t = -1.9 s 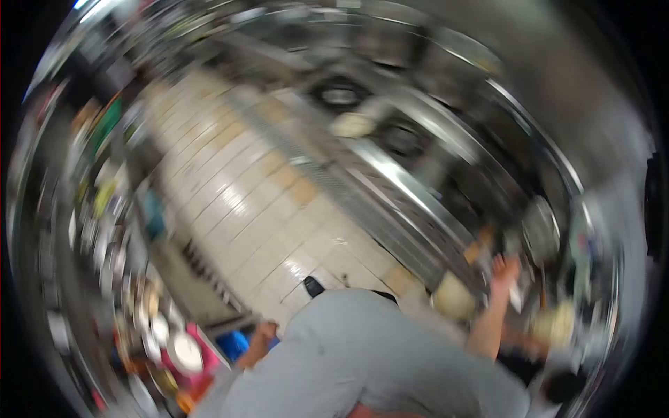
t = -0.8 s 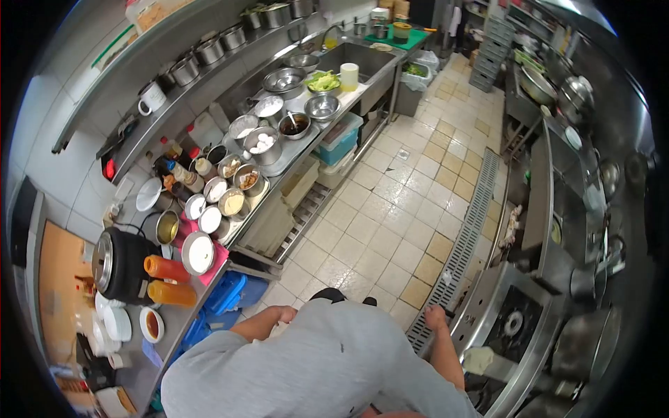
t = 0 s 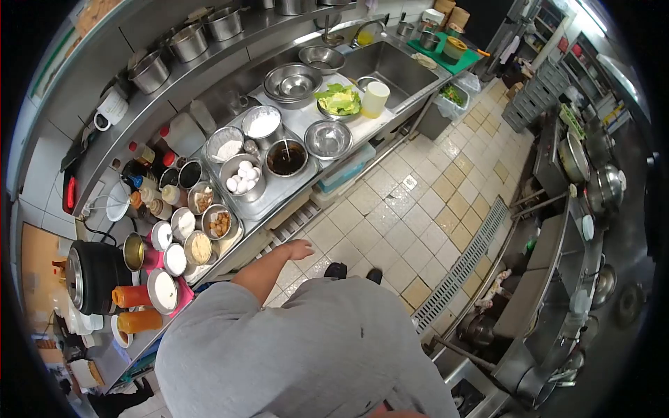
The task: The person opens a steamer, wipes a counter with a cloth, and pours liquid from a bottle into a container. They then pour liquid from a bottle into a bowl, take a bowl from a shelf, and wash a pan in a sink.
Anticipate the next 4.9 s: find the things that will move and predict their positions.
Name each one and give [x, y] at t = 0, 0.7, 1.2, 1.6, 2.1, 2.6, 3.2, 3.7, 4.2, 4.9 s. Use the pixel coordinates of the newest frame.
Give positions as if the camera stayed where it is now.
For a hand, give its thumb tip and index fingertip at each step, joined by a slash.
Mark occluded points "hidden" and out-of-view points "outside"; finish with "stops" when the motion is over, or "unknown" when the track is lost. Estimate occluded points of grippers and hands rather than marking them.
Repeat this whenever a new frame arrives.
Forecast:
left hand: [312, 251]/[310, 243] [300, 251]/[293, 255] [312, 201]/[306, 197] [209, 120]/[198, 114] [136, 121]/[133, 114] [146, 111]/[141, 105] [418, 160]/[418, 157] [394, 169]/[387, 168] [535, 138]/[534, 139] [602, 146]/[603, 146]
right hand: [399, 321]/[401, 320] [616, 154]/[625, 130] [592, 104]/[597, 81] [538, 52]/[534, 21] outside outside [613, 148]/[614, 127] [602, 116]/[602, 107] [523, 222]/[519, 227] [546, 217]/[542, 219]

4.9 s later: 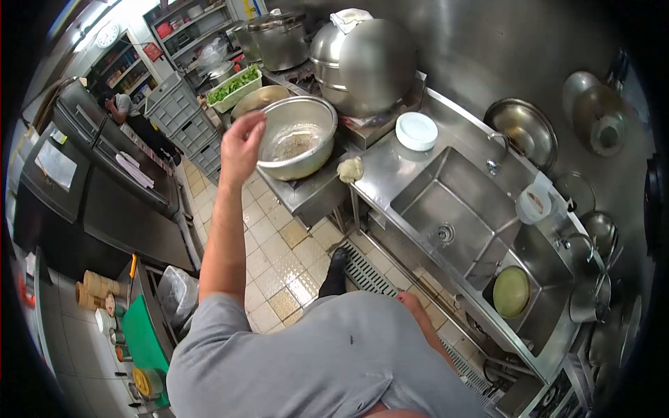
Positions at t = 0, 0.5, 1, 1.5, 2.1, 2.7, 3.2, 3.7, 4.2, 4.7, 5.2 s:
domed steel steamer lid: [358, 52] [358, 52] [367, 54] [337, 26] [321, 33] [331, 29] [356, 42] [360, 49] [343, 50] stops
white cloth: [350, 19] [350, 19] [363, 25] [305, 10] [289, 15] [297, 14] [324, 21] [359, 25] [347, 21] stops
left hand: [262, 122]/[263, 113] outside [363, 12]/[361, 6] outside outside outside [333, 1]/outside [351, 14]/[345, 4] [262, 329]/[259, 330] [321, 340]/[319, 343] [339, 411]/[345, 411]
right hand: [396, 298]/[398, 300] [425, 258]/[425, 261] [468, 239]/[466, 240] [533, 281]/[533, 277] [476, 214]/[473, 216] [482, 158]/[482, 149] [489, 165]/[482, 160] [436, 198]/[437, 195] [371, 226]/[369, 230] [335, 273]/[331, 275] [308, 354]/[311, 353]

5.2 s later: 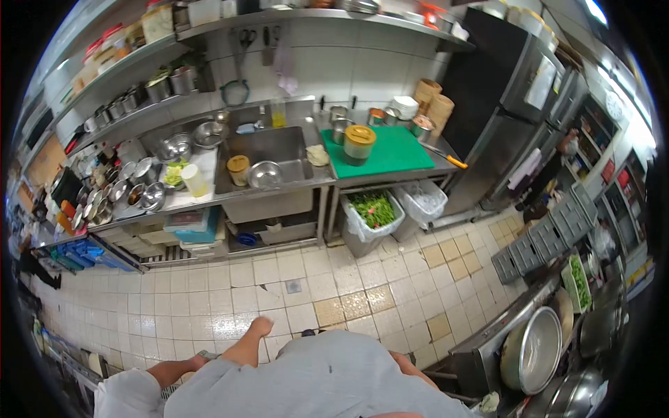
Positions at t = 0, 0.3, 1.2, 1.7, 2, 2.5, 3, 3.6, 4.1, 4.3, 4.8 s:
left hand: [274, 321]/[269, 323] [237, 354]/[232, 357] [217, 338]/[219, 343] [194, 354]/[194, 352] [120, 309]/[123, 313] [138, 325]/[141, 330] [77, 213]/[79, 213] [81, 134]/[82, 133] [81, 135]/[82, 133] [81, 135]/[82, 133] [79, 128]/[80, 124]
right hand: [375, 350]/[370, 348] [342, 324]/[339, 327] [263, 258]/[265, 255] [164, 266]/[164, 266] [124, 249]/[124, 250] [91, 154]/[93, 157] [85, 133]/[90, 133] stops

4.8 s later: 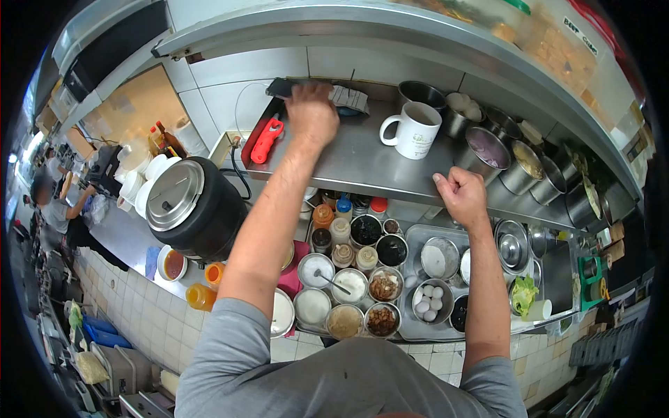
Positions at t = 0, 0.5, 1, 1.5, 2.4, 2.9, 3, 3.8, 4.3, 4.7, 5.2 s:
left hand: [330, 102]/[331, 90] [342, 103]/[341, 100] [326, 100]/[329, 92] [330, 96]/[334, 83] [349, 108]/[358, 86] [352, 114]/[359, 80] [352, 114]/[360, 80] [352, 116]/[359, 77] [352, 116]/[357, 70] [352, 118]/[352, 72] [353, 111]/[355, 71]

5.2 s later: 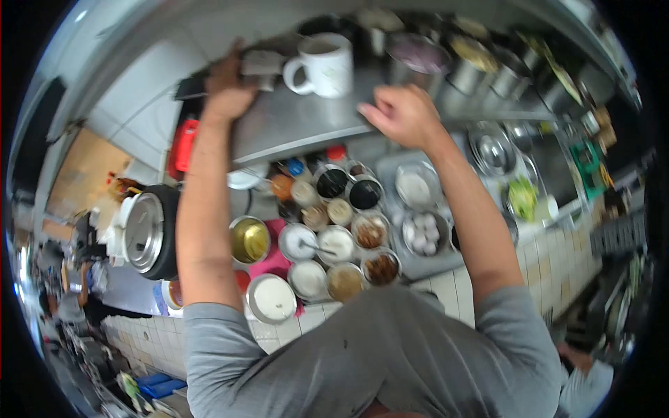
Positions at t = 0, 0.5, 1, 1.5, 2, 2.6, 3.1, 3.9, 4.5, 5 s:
squeeze bottle of dark sauce: [315, 215] [315, 215] [315, 215] [315, 215] [315, 215] [315, 215] [315, 215] [314, 217] [302, 234] [208, 354]
left hand: [257, 76]/[242, 37] [225, 89]/[219, 76] [333, 329]/[330, 321] [396, 376]/[389, 373] [381, 397]/[377, 395] [344, 412]/[345, 410] [340, 393]/[338, 390] [288, 380]/[284, 377] [283, 406]/[286, 404] [179, 318]/[181, 311]
right hand: [364, 109]/[395, 113] [376, 120]/[391, 119] [381, 126]/[390, 128] [394, 125]/[398, 125] [394, 225]/[409, 227] [357, 289]/[350, 272] [333, 254]/[334, 251] [312, 231]/[316, 204] [284, 243]/[296, 222] [189, 375]/[188, 331]

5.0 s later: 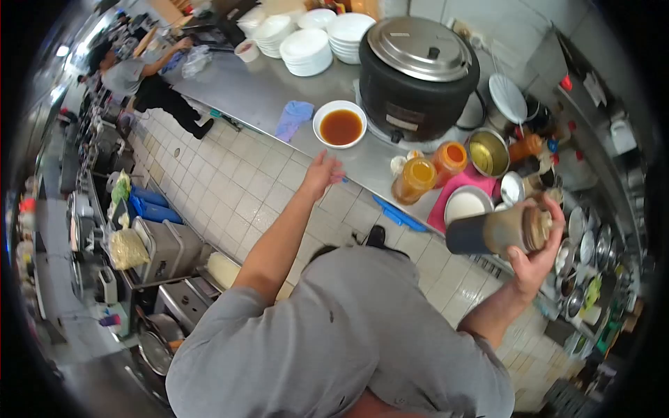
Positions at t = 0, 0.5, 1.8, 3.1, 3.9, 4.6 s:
squeeze bottle of dark sauce: [495, 231] [424, 202] [299, 118] [315, 108] [316, 109] [310, 110]
white bowl of brown sauce: [340, 125] [349, 136] [367, 150] stops
blue cleaning cloth: [294, 118] [294, 118] [247, 94] [264, 103] stops
left hand: [330, 154]/[327, 149] [328, 136]/[333, 127] [245, 99]/[248, 87] [319, 124]/[326, 108] stops
right hand: [513, 246]/[549, 195] [408, 201]/[481, 183] [284, 115]/[307, 96] [300, 109]/[317, 104] [306, 108]/[317, 105] [285, 94]/[313, 84]

